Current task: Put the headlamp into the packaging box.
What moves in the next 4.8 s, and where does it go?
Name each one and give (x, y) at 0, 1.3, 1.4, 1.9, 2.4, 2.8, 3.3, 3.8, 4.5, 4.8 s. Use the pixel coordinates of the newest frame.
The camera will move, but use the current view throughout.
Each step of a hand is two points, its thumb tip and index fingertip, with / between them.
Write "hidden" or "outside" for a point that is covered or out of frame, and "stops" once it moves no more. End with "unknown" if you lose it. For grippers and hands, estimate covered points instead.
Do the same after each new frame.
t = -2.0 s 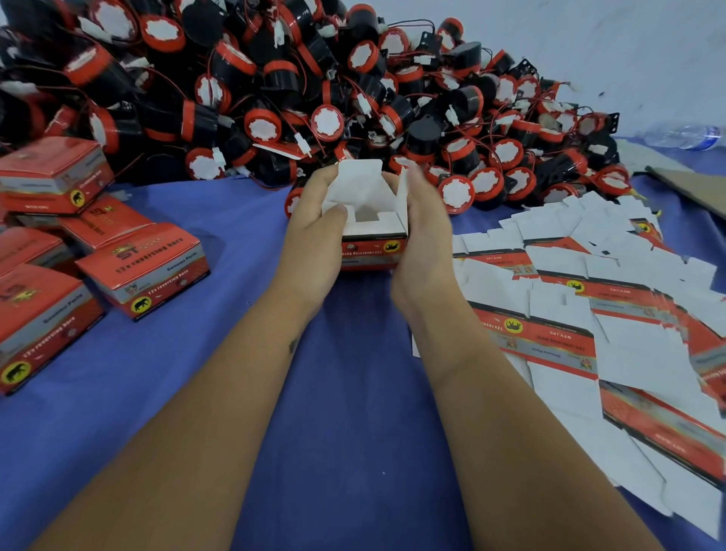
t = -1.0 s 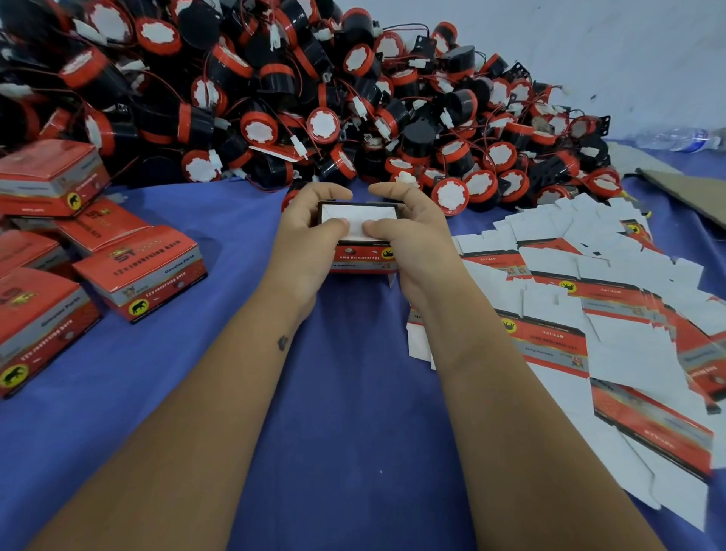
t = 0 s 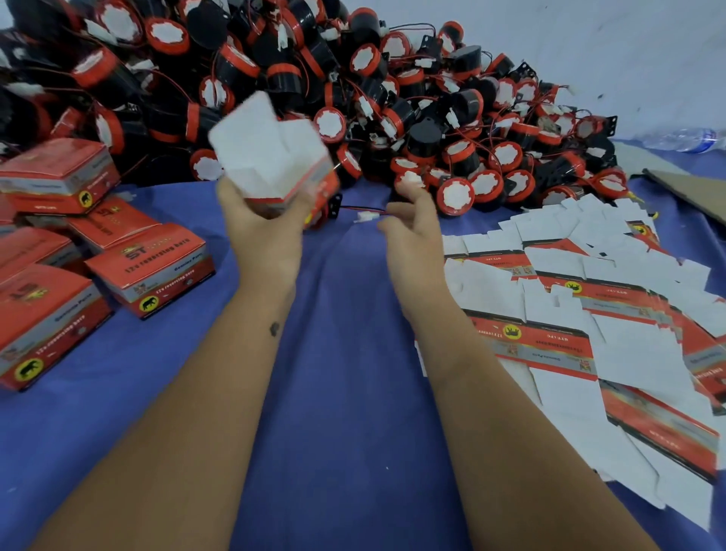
red and white packaging box: (278, 170) (348, 213) (343, 213) (346, 210) (358, 240) (354, 245) (341, 238) (342, 241) (349, 235) (352, 244)
black and red headlamp: (319, 209) (397, 181) (367, 213) (343, 224) (342, 235) (336, 239) (330, 235) (333, 233) stops
left hand: (311, 188)/(258, 171) (371, 243)/(341, 205) (359, 251)/(341, 207) (345, 244)/(331, 210) (344, 234)/(345, 205) (335, 232)/(344, 203) (350, 231)/(343, 205) (337, 229)/(332, 194) (360, 209)/(340, 201) (342, 225)/(333, 199)
right hand: (387, 223)/(395, 185) (381, 211)/(403, 157) (357, 232)/(367, 180) (348, 230)/(337, 221) (397, 202)/(422, 188) (388, 212)/(371, 209) (351, 232)/(339, 241) (355, 211)/(349, 186) (364, 239)/(365, 248) (383, 219)/(376, 197)

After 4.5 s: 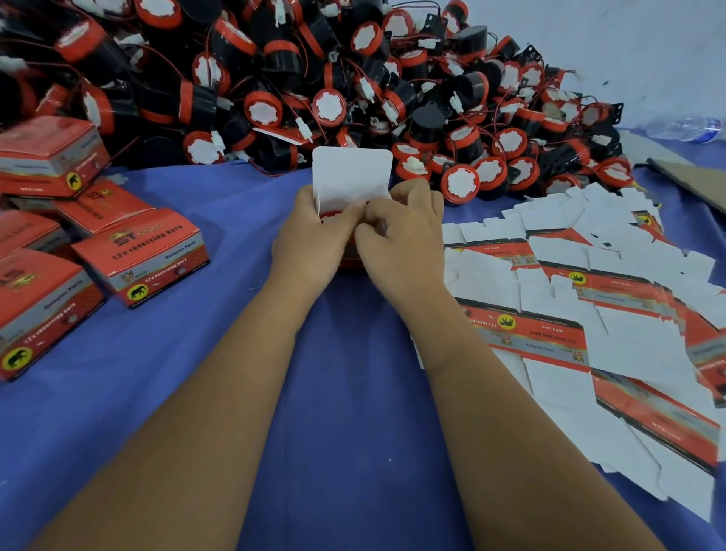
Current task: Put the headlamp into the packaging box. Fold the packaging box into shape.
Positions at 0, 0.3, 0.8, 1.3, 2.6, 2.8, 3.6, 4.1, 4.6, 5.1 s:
red and white packaging box: (349, 222) (353, 231) (350, 233) (353, 238) (358, 228) (357, 228) (192, 202) stops
black and red headlamp: (332, 217) (335, 217) (350, 222) hidden hidden hidden hidden hidden hidden hidden
red and white packaging box: hidden hidden hidden hidden hidden hidden hidden (396, 296) (377, 258) (354, 234)
red and white packaging box: hidden hidden hidden hidden hidden hidden hidden (407, 247) (385, 188) (352, 161)
left hand: (361, 195)/(341, 187) (343, 211)/(333, 185) (331, 224)/(344, 192) (318, 206)/(342, 204) (347, 235)/(334, 230) (346, 236)/(332, 230) (327, 223)/(336, 219) (401, 254)/(375, 274) (344, 211)/(330, 177) (302, 193)/(297, 162)
right hand: (365, 226)/(366, 235) (384, 206)/(378, 183) (372, 218)/(409, 161) (401, 223)/(367, 209) (397, 232)/(372, 220) (393, 234)/(368, 226) (362, 220)/(370, 186) (416, 207)/(428, 181) (436, 190)/(430, 168) (357, 225)/(392, 168)

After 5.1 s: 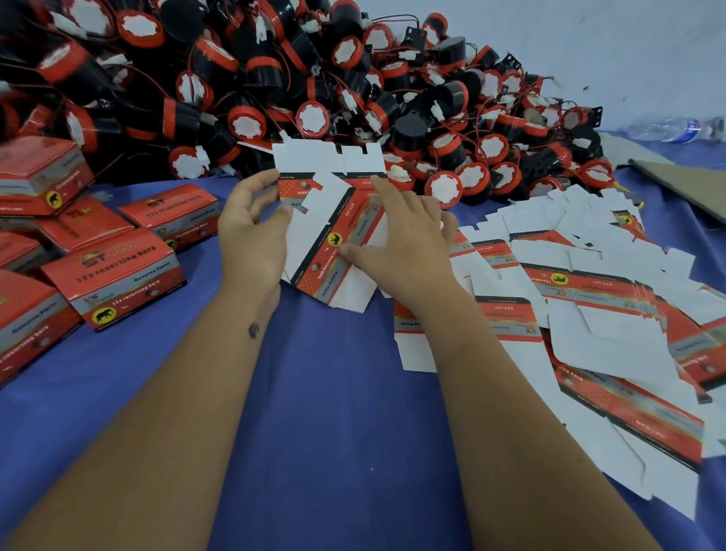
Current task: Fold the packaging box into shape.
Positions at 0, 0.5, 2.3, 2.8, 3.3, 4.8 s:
red and white packaging box: (338, 242) (416, 167) (348, 181) (315, 190) (338, 220) (338, 226)
red and white packaging box: (323, 170) (330, 232) stops
left hand: (285, 204)/(278, 174) (299, 209)/(308, 190) (340, 169)/(312, 139) (302, 184)/(293, 150) (274, 165)/(331, 162) (328, 220)/(333, 182)
right hand: (340, 234)/(373, 176) (461, 170)/(471, 162) unknown

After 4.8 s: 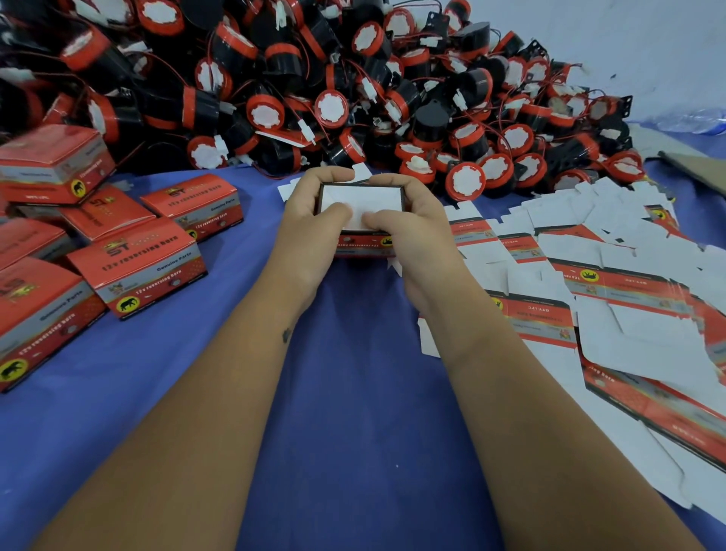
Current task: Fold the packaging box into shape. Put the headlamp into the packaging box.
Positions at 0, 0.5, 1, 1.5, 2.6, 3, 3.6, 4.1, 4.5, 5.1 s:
red and white packaging box: (360, 218) (341, 215) (341, 189) (337, 175) (355, 196) (342, 196) (352, 200) (350, 226) stops
black and red headlamp: (465, 181) (465, 181) (465, 181) (465, 181) (399, 187) (367, 191) (354, 213) (343, 224) stops
left hand: (349, 212)/(356, 172) (325, 203)/(337, 172) (296, 146)/(305, 122) (340, 185)/(325, 170) (382, 219)/(326, 170) (363, 218)/(340, 185) (365, 235)/(338, 190) (342, 208)/(333, 169) (359, 224)/(334, 160) (363, 224)/(339, 168)
right hand: (363, 224)/(366, 186) (364, 184)/(345, 181) (413, 150)/(377, 167) (411, 173)/(406, 180) unknown

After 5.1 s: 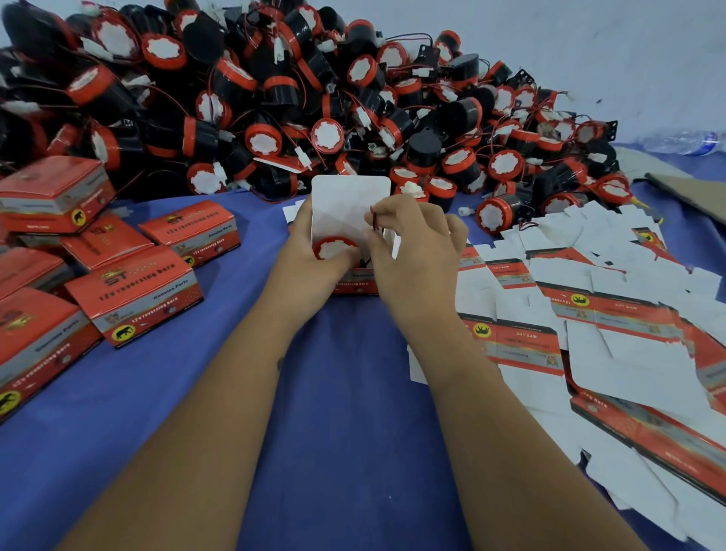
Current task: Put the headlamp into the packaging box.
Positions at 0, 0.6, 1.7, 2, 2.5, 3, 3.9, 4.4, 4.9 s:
left hand: (357, 249)/(334, 195) (343, 227)/(333, 192) (330, 248)/(341, 225) (324, 258)/(330, 225) (328, 242)/(336, 219) (337, 260)/(339, 220) (329, 252)/(333, 235) (336, 254)/(331, 234) (349, 272)/(339, 243)
right hand: (371, 227)/(376, 207) (368, 248)/(368, 248) (367, 253)/(353, 243) (356, 261)/(356, 232) (358, 243)/(363, 218) (352, 254)/(357, 229) (376, 249)/(371, 243) (384, 243)/(373, 241) (390, 254)/(376, 246)

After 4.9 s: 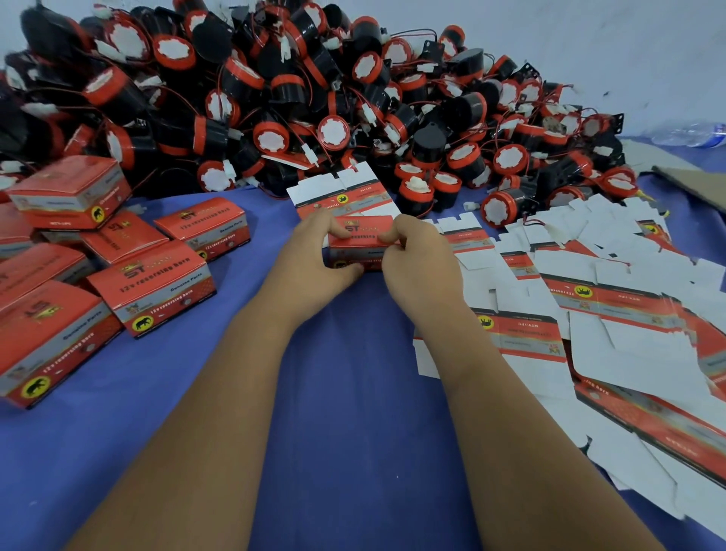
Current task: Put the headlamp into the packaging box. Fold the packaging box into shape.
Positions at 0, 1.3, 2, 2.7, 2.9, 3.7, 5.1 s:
red and white packaging box: (357, 241) (163, 185) stops
red and white packaging box: (343, 195) (343, 255) (330, 212) (350, 196) (354, 195) (354, 235) (366, 233)
left hand: (357, 265)/(346, 238) (314, 232)/(298, 201) (310, 190)/(285, 166) (346, 175)/(334, 155) (357, 185)/(320, 160) (340, 209)/(345, 191) (337, 214)/(359, 193)
right hand: (396, 248)/(382, 240) (363, 255)/(367, 217) (339, 225)/(345, 172) (325, 215)/(396, 150) (315, 222)/(380, 179) (360, 212)/(367, 192) (369, 229)/(363, 203)

